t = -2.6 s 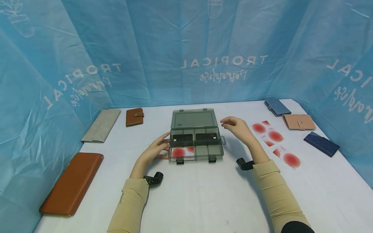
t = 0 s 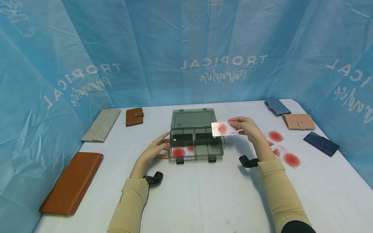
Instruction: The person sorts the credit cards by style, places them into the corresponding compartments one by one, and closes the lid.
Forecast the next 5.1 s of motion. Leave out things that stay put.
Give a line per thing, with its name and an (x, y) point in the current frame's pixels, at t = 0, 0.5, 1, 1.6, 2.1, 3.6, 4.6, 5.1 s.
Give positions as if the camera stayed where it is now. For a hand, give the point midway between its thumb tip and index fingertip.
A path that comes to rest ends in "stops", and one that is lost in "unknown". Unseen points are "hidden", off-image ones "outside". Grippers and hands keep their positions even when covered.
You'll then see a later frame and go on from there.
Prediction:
white card with red circles: (224, 128) (200, 141) (187, 149) (182, 151) stops
white card with red circles: (273, 137) (273, 137) (273, 137) (273, 137) (273, 137) hidden (258, 141) (238, 134)
right hand: (225, 122) (202, 133) (190, 143) (187, 145) (189, 140) (255, 133) (255, 136) (242, 128)

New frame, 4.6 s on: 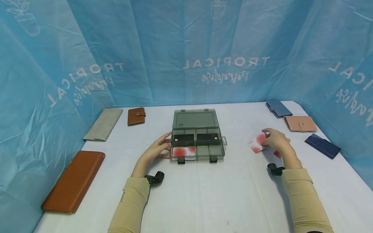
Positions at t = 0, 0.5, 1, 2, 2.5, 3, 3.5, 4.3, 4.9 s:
white card with red circles: (259, 142) (240, 135) (217, 140) (209, 151) stops
right hand: (257, 137) (243, 129) (221, 134) (211, 143) (219, 138) (240, 138) (262, 144) (284, 158) (285, 155)

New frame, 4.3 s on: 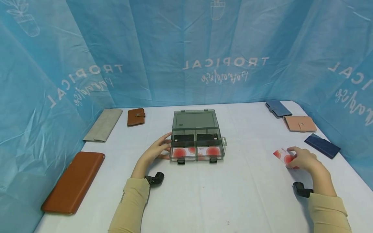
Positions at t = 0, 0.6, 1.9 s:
white card with red circles: (287, 158) (288, 157) (225, 137)
right hand: (283, 158) (285, 155) (224, 132)

